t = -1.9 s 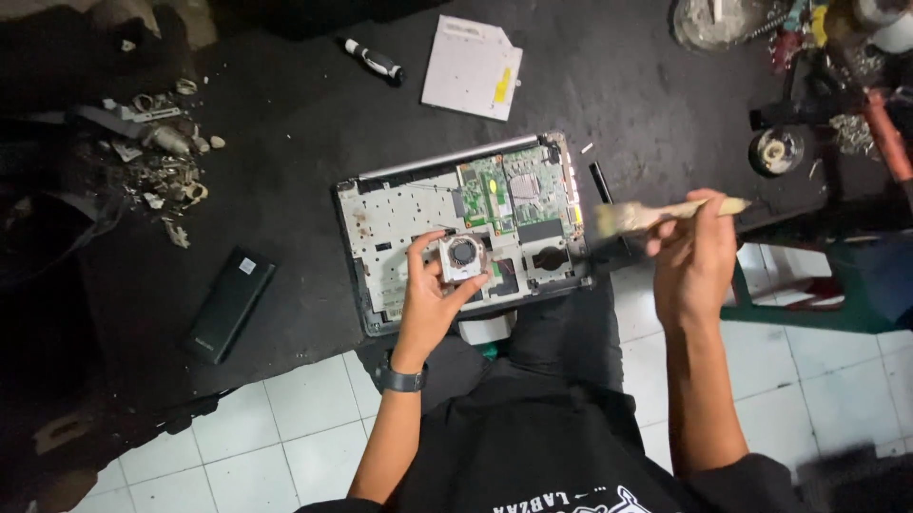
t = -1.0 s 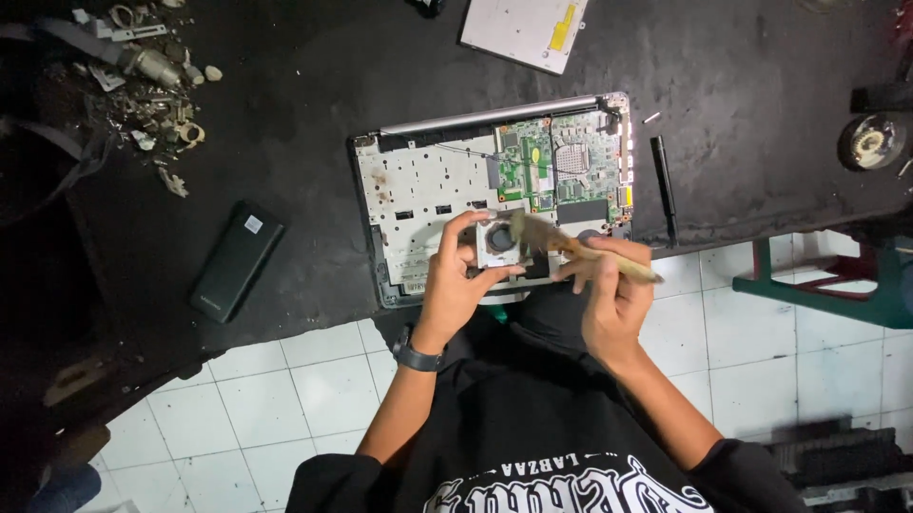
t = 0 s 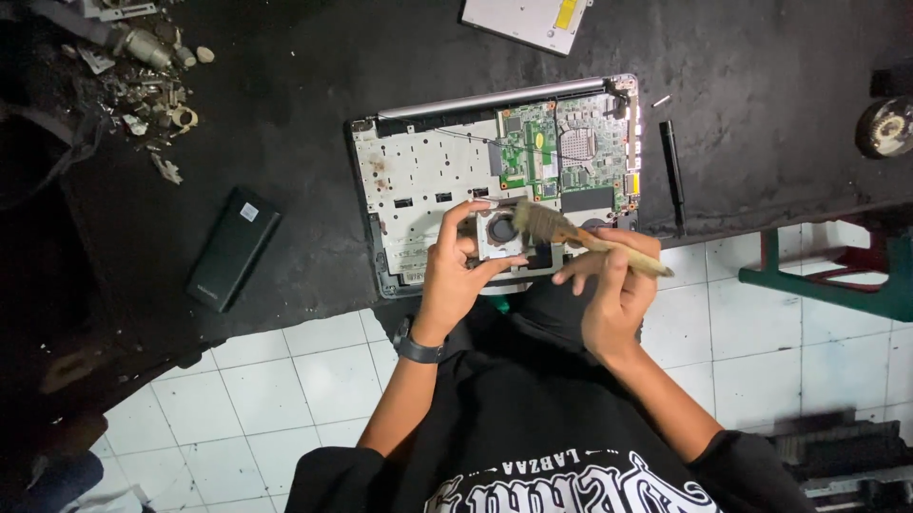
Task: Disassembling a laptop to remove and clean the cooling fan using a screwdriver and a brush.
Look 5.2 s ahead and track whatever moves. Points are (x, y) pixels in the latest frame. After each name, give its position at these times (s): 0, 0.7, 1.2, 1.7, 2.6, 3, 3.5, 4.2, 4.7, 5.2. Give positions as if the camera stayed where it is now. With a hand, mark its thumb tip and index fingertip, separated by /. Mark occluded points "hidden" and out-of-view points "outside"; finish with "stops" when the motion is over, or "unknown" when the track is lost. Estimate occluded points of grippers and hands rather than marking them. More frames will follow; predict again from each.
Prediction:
small silver cooling fan: (501, 231) (501, 230) (495, 231) (491, 229) (501, 228) (498, 221) (530, 228) (569, 282) (583, 287) (563, 271)
wooden-handled paintbrush: (585, 239) (560, 273) (595, 243) (589, 252) (562, 264) (592, 256) (632, 290) (730, 279) (713, 282) (683, 282)
left hand: (514, 255)/(487, 205) (522, 255)/(483, 200) (517, 251)/(482, 195) (516, 255)/(475, 197) (515, 261)/(486, 202) (505, 244)/(469, 183) (518, 246)/(515, 218) (560, 256)/(569, 243) (566, 258)/(569, 259) (547, 246)/(552, 249)
right hand: (615, 254)/(591, 242) (594, 263)/(575, 253) (633, 259)/(606, 245) (645, 247)/(614, 242) (599, 262)/(574, 261) (651, 254)/(608, 244) (674, 291)/(635, 272) (812, 253)/(831, 243) (894, 259)/(783, 282) (828, 246)/(741, 272)

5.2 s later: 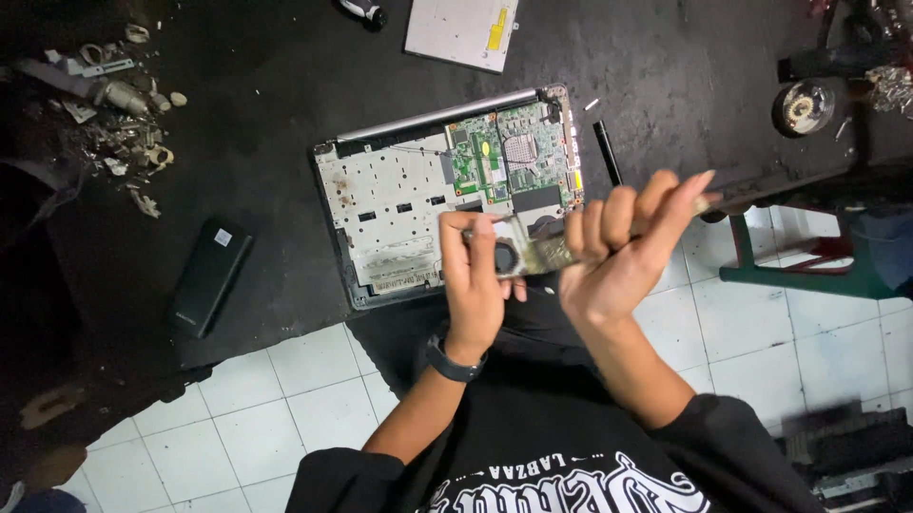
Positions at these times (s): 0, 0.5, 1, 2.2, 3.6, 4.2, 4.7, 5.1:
small silver cooling fan: (506, 251) (530, 262) (519, 271) (518, 271) (522, 275) (499, 258) (482, 259) (504, 263)
wooden-handled paintbrush: (599, 239) (606, 217) (663, 210) (579, 266) (602, 288) (572, 285) (574, 280) (574, 261)
left hand: (487, 228)/(496, 233) (498, 233)/(509, 238) (499, 234)/(516, 239) (487, 237)/(508, 243) (493, 246)/(513, 247) (474, 225)/(497, 233) (442, 220)/(470, 231) (472, 229)/(495, 240)
right hand: (705, 186)/(648, 225) (714, 185)/(645, 216) (795, 194)/(724, 207) (697, 241)/(626, 258) (720, 322)/(643, 306) (687, 288)/(617, 289) (682, 277)/(615, 285) (685, 262)/(618, 267)

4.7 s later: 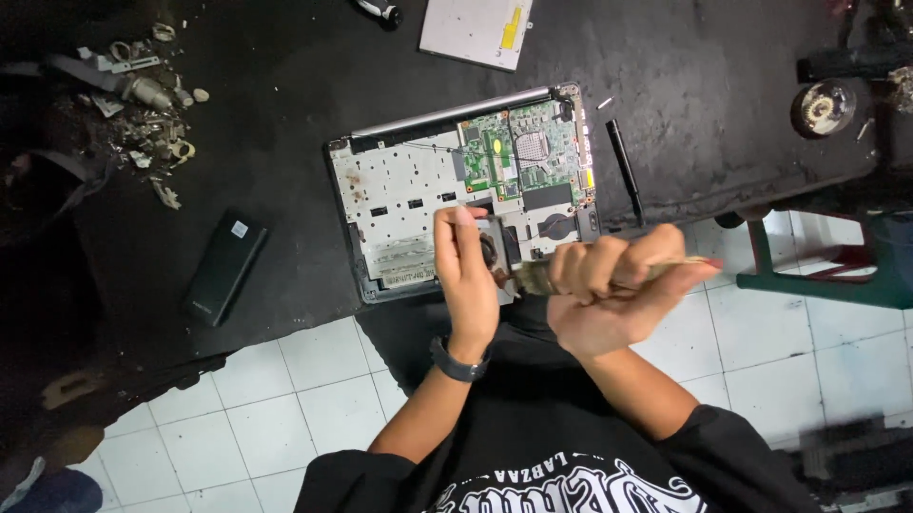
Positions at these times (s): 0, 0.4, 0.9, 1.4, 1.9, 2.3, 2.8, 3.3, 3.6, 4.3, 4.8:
small silver cooling fan: (494, 252) (515, 256) (516, 255) (500, 245) (511, 248) (495, 273) (494, 318) (498, 313) (502, 303) (449, 268) (465, 258)
wooden-handled paintbrush: (585, 274) (586, 253) (577, 236) (558, 266) (567, 240) (613, 248) (586, 272) (592, 274) (596, 256) (707, 116) (674, 122)
left hand: (455, 212)/(482, 223) (484, 222)/(507, 234) (481, 216)/(503, 230) (476, 212)/(497, 224) (484, 208)/(504, 223) (475, 221)/(497, 235) (479, 252)/(503, 276) (485, 249)/(506, 272) (482, 243)/(507, 262) (446, 271)/(430, 253) (455, 256)/(453, 228)
right hand: (696, 273)/(627, 279) (699, 257)/(630, 261) (680, 239)/(610, 245) (662, 252)/(595, 260) (675, 223)/(605, 237) (715, 170)/(676, 209) (627, 166)/(623, 209) (622, 169)/(624, 209) (651, 158)/(644, 186) (686, 105)/(696, 93) (669, 112)/(675, 95)

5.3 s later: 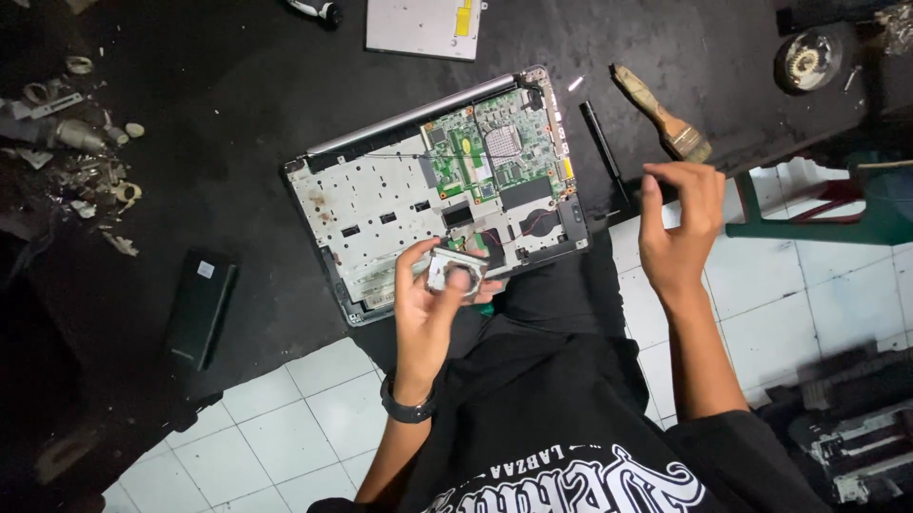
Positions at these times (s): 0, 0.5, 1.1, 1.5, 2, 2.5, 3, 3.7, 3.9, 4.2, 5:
small silver cooling fan: (456, 274) (467, 265) (474, 277) (494, 281) (524, 302) (602, 239) (614, 217) (521, 226) (536, 197) (632, 142) (632, 144)
left hand: (455, 277)/(437, 238) (462, 280)/(444, 229) (471, 287)/(450, 237) (501, 309)/(474, 251) (512, 310)/(520, 287) (500, 256)/(502, 230) (538, 277)/(541, 250) (569, 314)/(551, 266) (564, 311)/(552, 255) (525, 276)/(522, 231) (562, 238)/(555, 203)
right hand: (651, 172)/(646, 167) (554, 243)/(549, 231) (523, 268)/(516, 259) (519, 282)/(524, 271) (546, 295)/(549, 278) (625, 234)/(629, 219) (632, 213)/(642, 191) (534, 211)/(520, 195) (553, 187)/(549, 171) (657, 139)/(673, 119) (654, 145)/(667, 123)

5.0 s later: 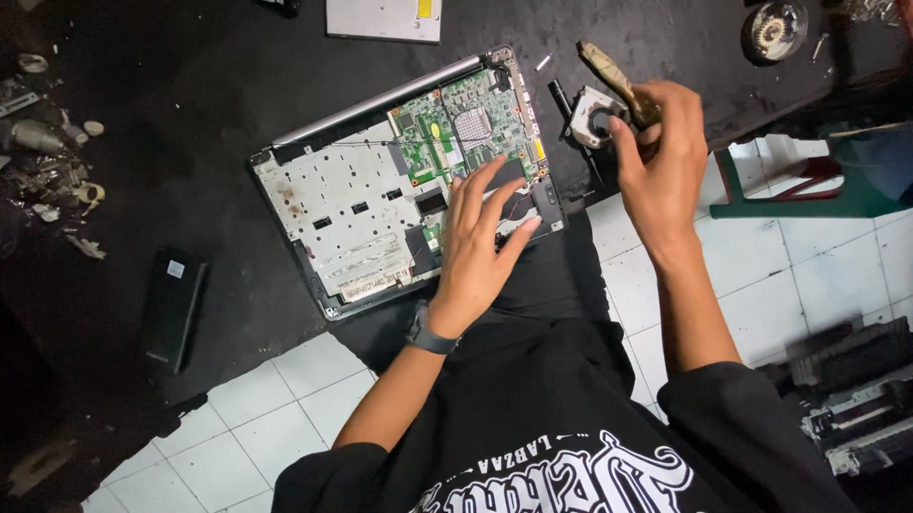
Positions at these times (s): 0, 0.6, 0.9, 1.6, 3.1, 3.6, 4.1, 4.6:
slim black screwdriver: (571, 123) (571, 123) (571, 123) (571, 123) (571, 123) (605, 147) (612, 148) (595, 160)
left hand: (534, 218)/(525, 183) (545, 223)/(531, 180) (544, 223)/(531, 182) (543, 224)/(531, 184) (530, 204)/(521, 204) stops
right hand: (621, 119)/(633, 97) (552, 191)/(544, 178) (552, 191)/(543, 181) (550, 190)/(541, 179) (579, 162)/(598, 166) (593, 188)/(623, 128) (571, 175)/(671, 116) (566, 176)/(639, 135)

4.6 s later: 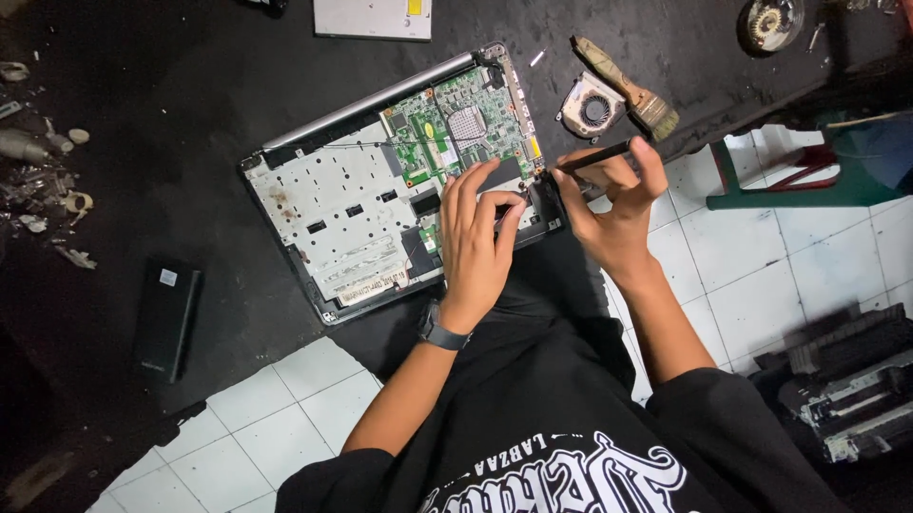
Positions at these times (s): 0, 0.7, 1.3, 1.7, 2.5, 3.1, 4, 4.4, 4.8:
slim black screwdriver: (593, 158) (579, 172) (579, 174) (569, 180) (580, 169) (578, 179) (646, 162) (648, 181) (670, 199)
left hand: (523, 206)/(516, 207) (523, 205)/(516, 205) (523, 206)/(515, 205) (522, 205)/(516, 204) (524, 208)/(514, 184) (518, 207)/(508, 182) (501, 205)/(505, 188) (527, 213)/(538, 207) (371, 3)/(368, 10)
right hand: (562, 173)/(637, 130) (553, 177)/(610, 160) (556, 175)/(612, 163) (548, 184)/(604, 173) (556, 175)/(616, 154) (560, 178)/(624, 164) (599, 170)/(714, 145) (599, 189)/(732, 160) (630, 205)/(749, 187)

